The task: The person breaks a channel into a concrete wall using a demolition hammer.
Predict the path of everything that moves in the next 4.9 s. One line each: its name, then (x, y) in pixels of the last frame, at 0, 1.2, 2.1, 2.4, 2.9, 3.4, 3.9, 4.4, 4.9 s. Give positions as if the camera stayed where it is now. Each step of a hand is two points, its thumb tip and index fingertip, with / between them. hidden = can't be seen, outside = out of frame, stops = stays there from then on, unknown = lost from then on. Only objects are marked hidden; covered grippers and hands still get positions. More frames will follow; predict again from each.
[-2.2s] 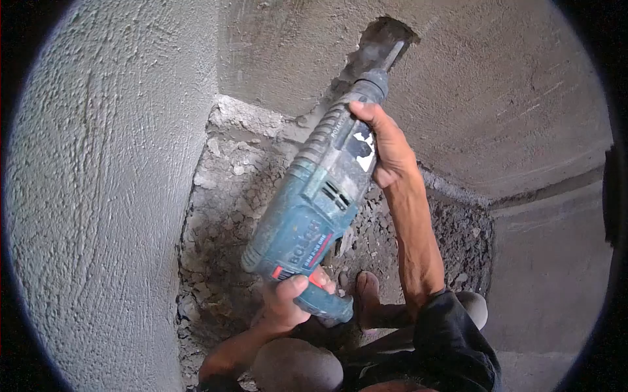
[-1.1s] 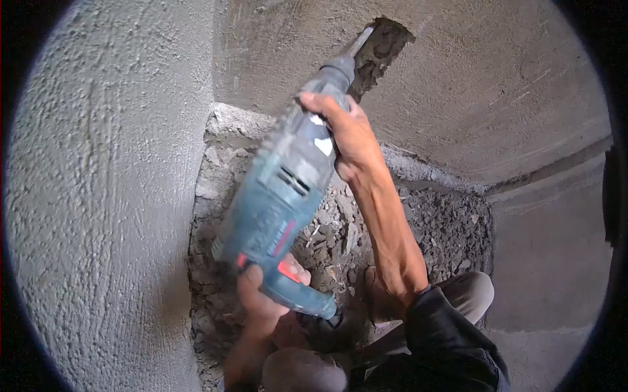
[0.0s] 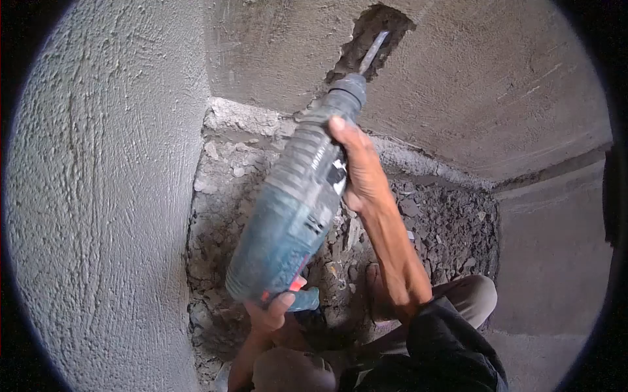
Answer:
blue-gray Bosch demolition hammer: (297, 194) (287, 214) (342, 218) (408, 234) (402, 195) (402, 204) (413, 218) (415, 200) (378, 193)
left hand: (292, 295)/(281, 265) (279, 313)/(230, 267) (289, 335)/(260, 300) (356, 375)/(330, 360) (404, 291)/(377, 265) (401, 288)/(379, 260) (401, 306)/(401, 284) (410, 298)/(421, 252) (369, 304)/(378, 250)
right hand: (333, 117)/(317, 116) (344, 124)/(293, 137) (405, 145)/(356, 138) (451, 120)/(397, 119) (415, 122)/(385, 119) (422, 123)/(376, 123) (427, 149)/(392, 148) (415, 131)/(390, 123) (385, 122)/(351, 114)

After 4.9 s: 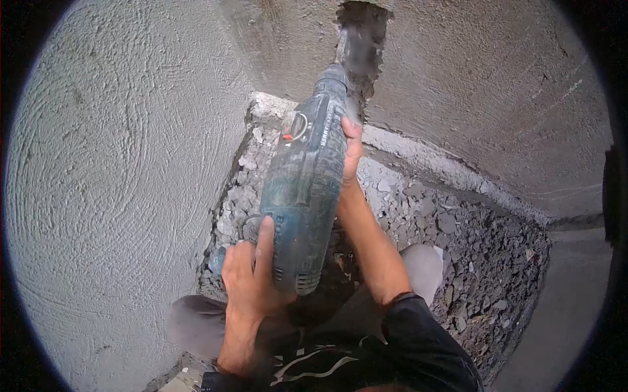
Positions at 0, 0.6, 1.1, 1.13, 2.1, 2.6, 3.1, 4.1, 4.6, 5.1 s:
blue-gray Bosch demolition hammer: (308, 178) (307, 184) (319, 224) (318, 222) (336, 181) (292, 168) (284, 166) (285, 165) (341, 204) (344, 186)
left hand: (283, 276)/(269, 219) (285, 275)/(265, 212) (313, 312)/(295, 279) (314, 312)/(294, 277) (328, 276)/(303, 233) (276, 258)/(237, 208) (273, 252)/(234, 205) (277, 245)/(233, 202) (322, 301)/(318, 259) (332, 289)/(329, 253)
right hand: (346, 117)/(309, 110) (349, 110)/(308, 109) (358, 138)/(318, 139) (358, 139)/(318, 138) (357, 111)/(332, 115) (322, 89)/(292, 101) (317, 87)/(288, 101) (320, 90)/(289, 102) (376, 134)/(343, 138) (376, 117)/(344, 121)

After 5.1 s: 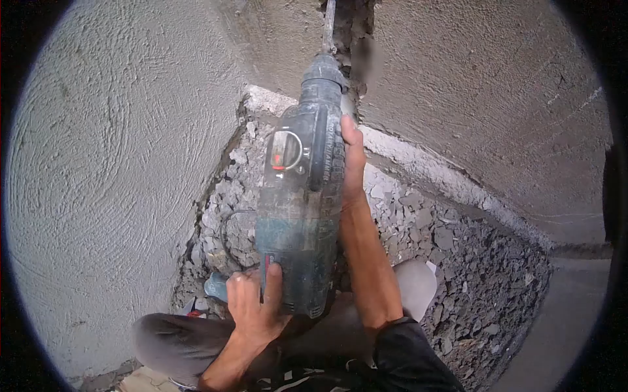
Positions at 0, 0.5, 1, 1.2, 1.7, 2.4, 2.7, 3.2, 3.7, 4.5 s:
blue-gray Bosch demolition hammer: (302, 191) (296, 168) (263, 182) (271, 209) (279, 195) (254, 155) (263, 149) (263, 151) (265, 151) (276, 198)
left hand: (289, 301)/(277, 264) (272, 275)/(265, 237) (243, 282)/(223, 235) (256, 305)/(242, 262) (268, 294)/(247, 247) (248, 224)/(223, 188) (253, 216)/(232, 183) (257, 215)/(235, 184) (263, 219)/(242, 185) (268, 276)/(238, 227)
right hand: (348, 112)/(311, 116) (346, 99)/(311, 96) (314, 100)/(269, 108) (310, 137)/(278, 136) (316, 111)/(284, 114) (249, 113)/(261, 107) (259, 112)/(273, 103) (261, 109)/(273, 103) (253, 105)/(272, 102) (288, 130)/(275, 127)

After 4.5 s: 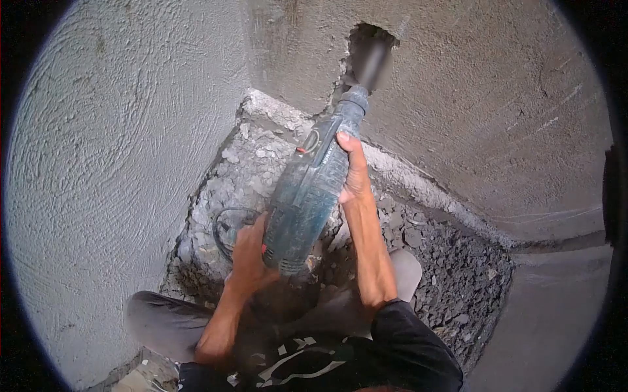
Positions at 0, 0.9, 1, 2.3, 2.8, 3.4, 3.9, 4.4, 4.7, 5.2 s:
blue-gray Bosch demolition hammer: (311, 186) (327, 162) (318, 161) (246, 138) (286, 164) (316, 177) (329, 181) (348, 180) (345, 173) (315, 163)
left hand: (286, 260)/(263, 214) (314, 244)/(295, 200) (306, 240)/(287, 195) (197, 193)/(194, 153) (229, 239)/(224, 194) (290, 278)/(274, 236) (321, 263)/(302, 230) (349, 251)/(326, 227) (344, 238)/(323, 216) (307, 241)/(285, 210)
right hand: (340, 134)/(321, 130) (339, 114)/(336, 117) (333, 110)/(330, 112) (303, 80)/(282, 82) (344, 91)/(311, 92) (346, 121)/(318, 122) (349, 135)/(330, 130) (358, 142)/(347, 131) (353, 130)/(343, 123) (327, 104)/(317, 108)

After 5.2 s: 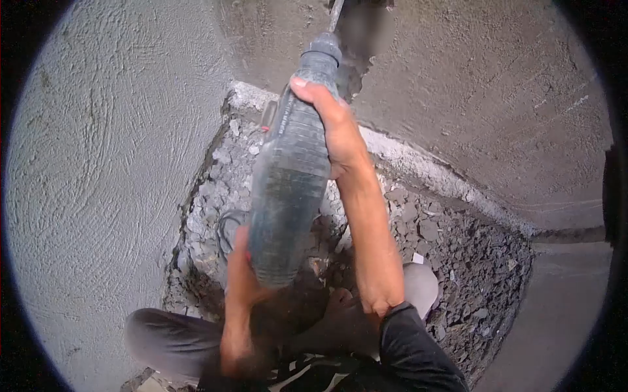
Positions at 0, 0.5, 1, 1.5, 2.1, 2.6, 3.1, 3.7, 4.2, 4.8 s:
blue-gray Bosch demolition hammer: (293, 167) (251, 151) (248, 157) (299, 197) (301, 191) (285, 183) (283, 162) (292, 170) (295, 181) (298, 185)
left hand: (295, 262)/(267, 225) (230, 233)/(215, 214) (234, 258)/(211, 213) (296, 295)/(264, 251) (293, 278)/(269, 242) (281, 261)/(270, 235) (279, 242)/(266, 205) (292, 257)/(269, 213) (303, 269)/(287, 244) (307, 270)/(288, 247)
right hand: (295, 87)/(288, 94) (267, 61)/(256, 78) (280, 59)/(274, 70) (316, 115)/(309, 117) (322, 137)/(310, 129) (271, 146)/(297, 107) (285, 110)/(297, 87) (307, 95)/(300, 85) (301, 130)/(307, 108) (309, 125)/(307, 109)

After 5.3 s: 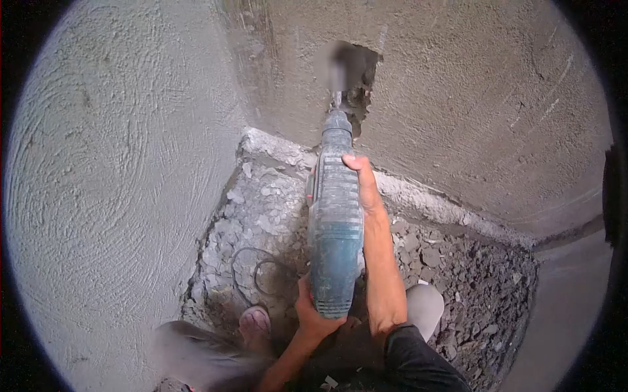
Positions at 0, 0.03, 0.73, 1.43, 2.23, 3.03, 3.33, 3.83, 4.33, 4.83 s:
blue-gray Bosch demolition hammer: (336, 216) (334, 213) (324, 200) (319, 222) (325, 201) (312, 228) (311, 226) (262, 200) (266, 205) (308, 215)
left hand: (342, 298)/(320, 276) (342, 297)/(319, 275) (333, 290)/(305, 261) (327, 294)/(304, 272) (332, 271)/(311, 249) (310, 300)/(297, 277) (304, 297)/(291, 269) (228, 260)/(218, 226) (234, 267)/(222, 236) (275, 297)/(258, 254)
right hand: (346, 154)/(324, 162) (346, 152)/(323, 160) (342, 129)/(322, 138) (326, 185)/(321, 167) (330, 164)/(327, 146) (313, 193)/(323, 178) (317, 192)/(328, 178) (296, 165)/(288, 153) (311, 155)/(288, 149) (351, 154)/(314, 145)

